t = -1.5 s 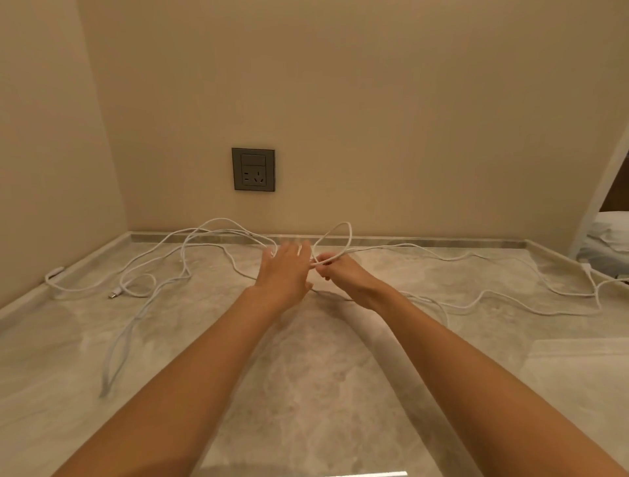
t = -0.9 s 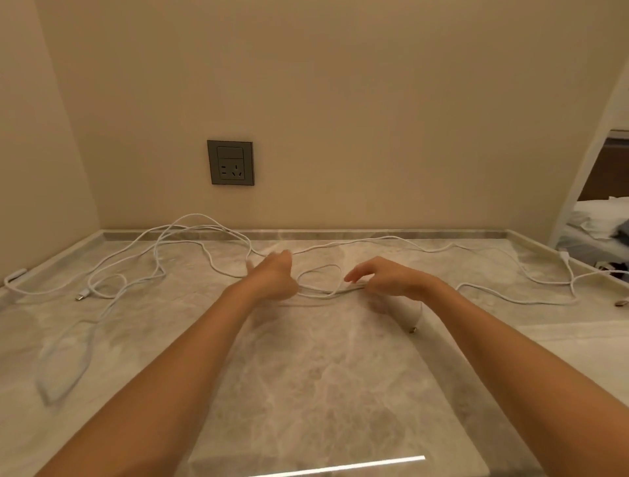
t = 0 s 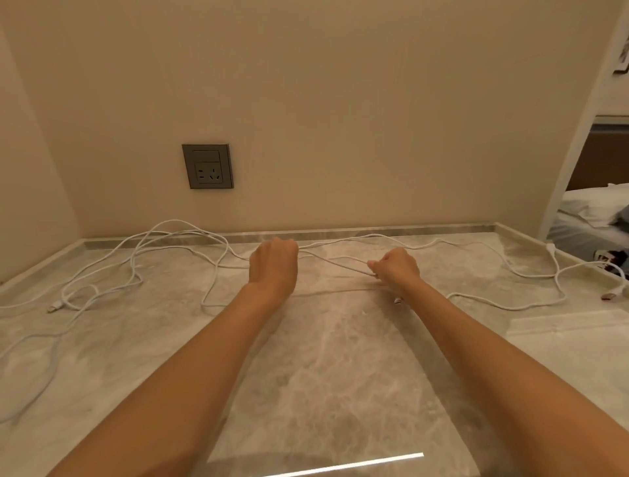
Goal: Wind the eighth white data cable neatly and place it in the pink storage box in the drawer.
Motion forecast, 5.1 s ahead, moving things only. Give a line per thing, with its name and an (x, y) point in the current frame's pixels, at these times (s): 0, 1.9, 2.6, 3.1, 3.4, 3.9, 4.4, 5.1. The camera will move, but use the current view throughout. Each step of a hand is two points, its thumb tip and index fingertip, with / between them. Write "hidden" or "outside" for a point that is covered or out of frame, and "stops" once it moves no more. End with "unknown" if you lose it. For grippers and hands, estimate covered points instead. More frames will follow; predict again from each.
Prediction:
white data cable: (334, 263) (311, 291) (299, 260) (305, 271) (308, 278) (296, 283) (327, 260) (298, 282)
left hand: (281, 249)/(284, 252) (305, 290)/(308, 302) (269, 226)/(274, 244) (304, 295)/(308, 304) (298, 269)/(285, 283) (279, 230)/(279, 255) (322, 301)/(297, 316) (290, 241)/(285, 267)
right hand: (370, 262)/(376, 273) (297, 233)/(268, 222) (299, 238)/(298, 319) (337, 212)/(298, 213) (325, 223)/(311, 253) (279, 223)/(254, 314) (357, 205)/(325, 227) (287, 222)/(257, 306)

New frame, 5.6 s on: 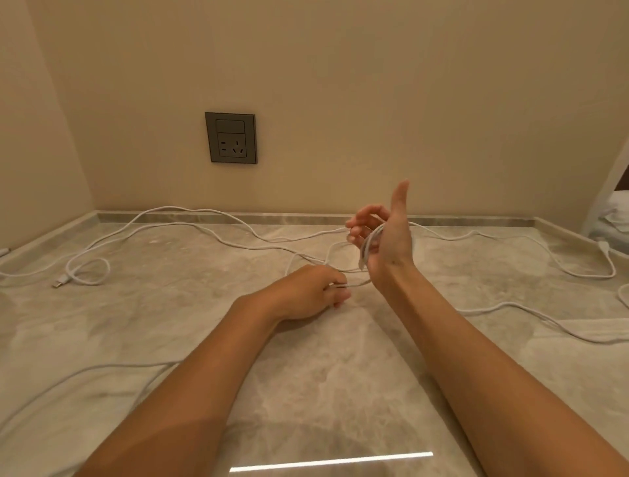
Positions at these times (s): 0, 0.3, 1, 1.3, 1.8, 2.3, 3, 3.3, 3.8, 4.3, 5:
white data cable: (370, 246) (394, 253) (351, 257) (357, 246) (380, 234) (320, 251) (345, 218) (371, 227) (377, 244) (352, 283) (360, 269)
left hand: (350, 288)/(340, 302) (312, 249)/(302, 265) (322, 276)/(335, 282) (333, 280)/(338, 296) (316, 247)/(308, 252) (295, 212)/(294, 207) (321, 260)/(314, 272) (316, 254)/(308, 256) (318, 246)/(307, 271) (252, 244)/(258, 241) (343, 243)/(330, 250)
right hand: (403, 180)/(362, 215) (345, 211)/(355, 263) (338, 182)/(306, 218) (388, 195)/(359, 200) (357, 178)/(343, 216) (309, 196)/(311, 274) (395, 171)/(350, 161) (336, 171)/(336, 197) (333, 202)/(331, 268) (310, 236)/(356, 304) (356, 204)/(349, 260)

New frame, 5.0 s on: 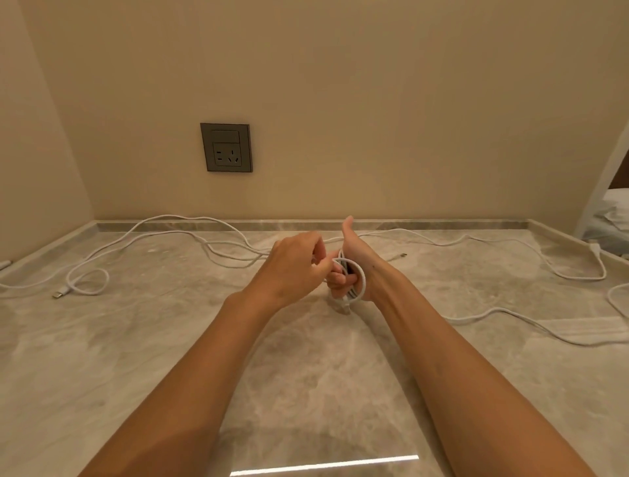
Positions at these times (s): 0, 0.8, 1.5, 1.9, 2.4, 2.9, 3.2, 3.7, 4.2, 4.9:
white data cable: (351, 276) (383, 248) (389, 257) (362, 263) (353, 264) (346, 242) (363, 235) (393, 244) (334, 262) (370, 237)
left hand: (334, 251)/(321, 258) (286, 235)/(294, 240) (245, 207)/(252, 213) (321, 254)/(320, 254) (326, 245)/(318, 247) (320, 238)/(322, 249) (318, 265)/(316, 274) (287, 224)/(295, 223) (327, 221)/(325, 216) (277, 273)/(287, 280)
right hand: (348, 212)/(340, 268) (353, 197)/(343, 247) (349, 227)/(352, 267) (355, 222)/(338, 263) (347, 210)/(331, 272) unknown

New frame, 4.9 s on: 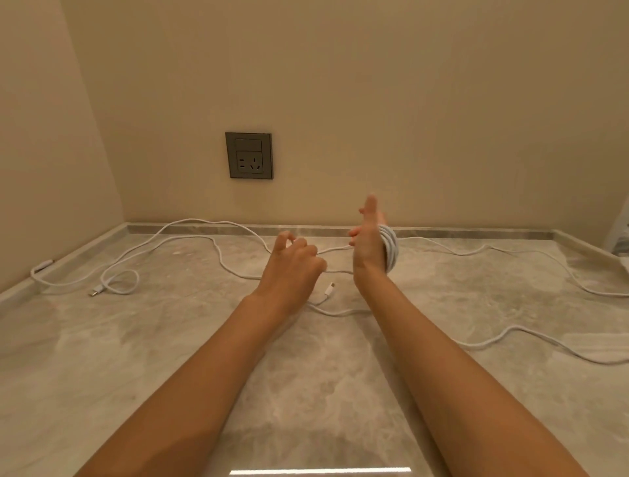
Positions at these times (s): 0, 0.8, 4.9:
white data cable: (388, 247) (375, 254) (298, 262)
left hand: (296, 279)/(306, 286) (270, 265)/(291, 275) (296, 227)/(291, 250)
right hand: (374, 195)/(356, 209) (328, 214)/(341, 262) (308, 232)/(293, 256)

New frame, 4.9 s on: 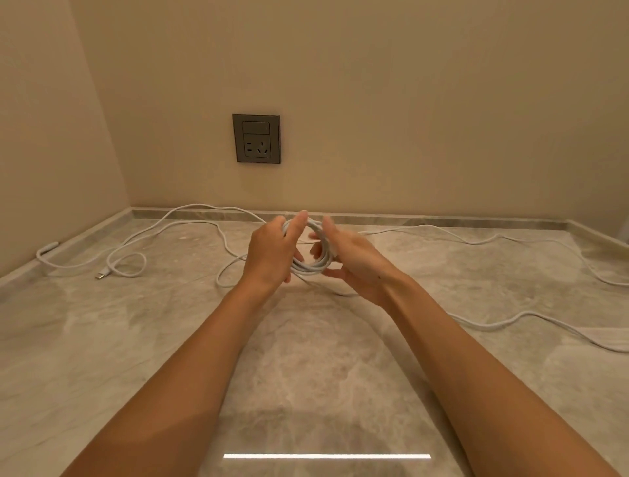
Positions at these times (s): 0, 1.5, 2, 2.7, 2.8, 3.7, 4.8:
white data cable: (309, 247) (355, 239) (344, 244) (352, 245) (357, 250) (339, 257) (316, 264)
left hand: (307, 211)/(301, 235) (347, 252)/(321, 271) (344, 233)/(327, 262) (354, 264)/(319, 277) (354, 267)/(327, 277) (333, 243)/(326, 251) (314, 227)/(306, 237)
right hand: (320, 215)/(303, 241) (372, 219)/(359, 230) (362, 222)/(354, 233) (369, 223)/(360, 236) (371, 229)/(363, 238) (345, 232)/(339, 245) (323, 242)/(321, 256)

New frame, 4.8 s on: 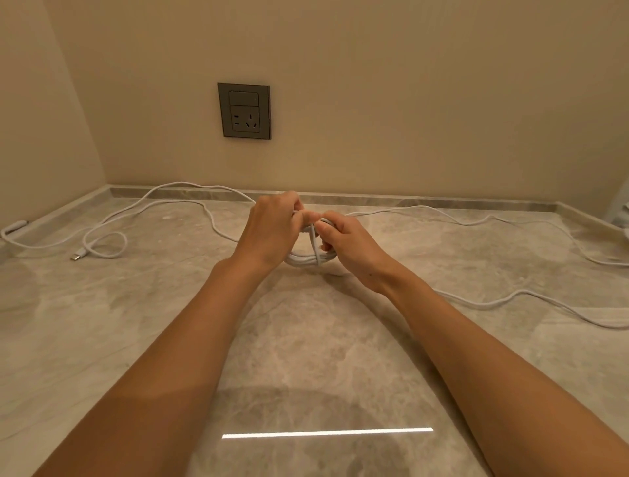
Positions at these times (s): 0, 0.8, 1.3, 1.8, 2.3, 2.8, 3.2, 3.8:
white data cable: (311, 243) (307, 223) (341, 207) (325, 231) (306, 237) (329, 219) (333, 227) (323, 230)
left hand: (308, 204)/(300, 215) (295, 214)/(307, 222) (336, 231)/(328, 247) (330, 203)/(311, 210) (306, 196)/(301, 215) (307, 218)/(326, 230) (319, 241)/(331, 249) (310, 235)/(316, 222)
right hand: (317, 220)/(316, 234) (320, 208)/(302, 213) (361, 204)/(354, 209) (334, 214)/(332, 226) (318, 212)/(300, 223) (336, 197)/(324, 215) (341, 215)/(327, 226) (332, 216)/(315, 225)

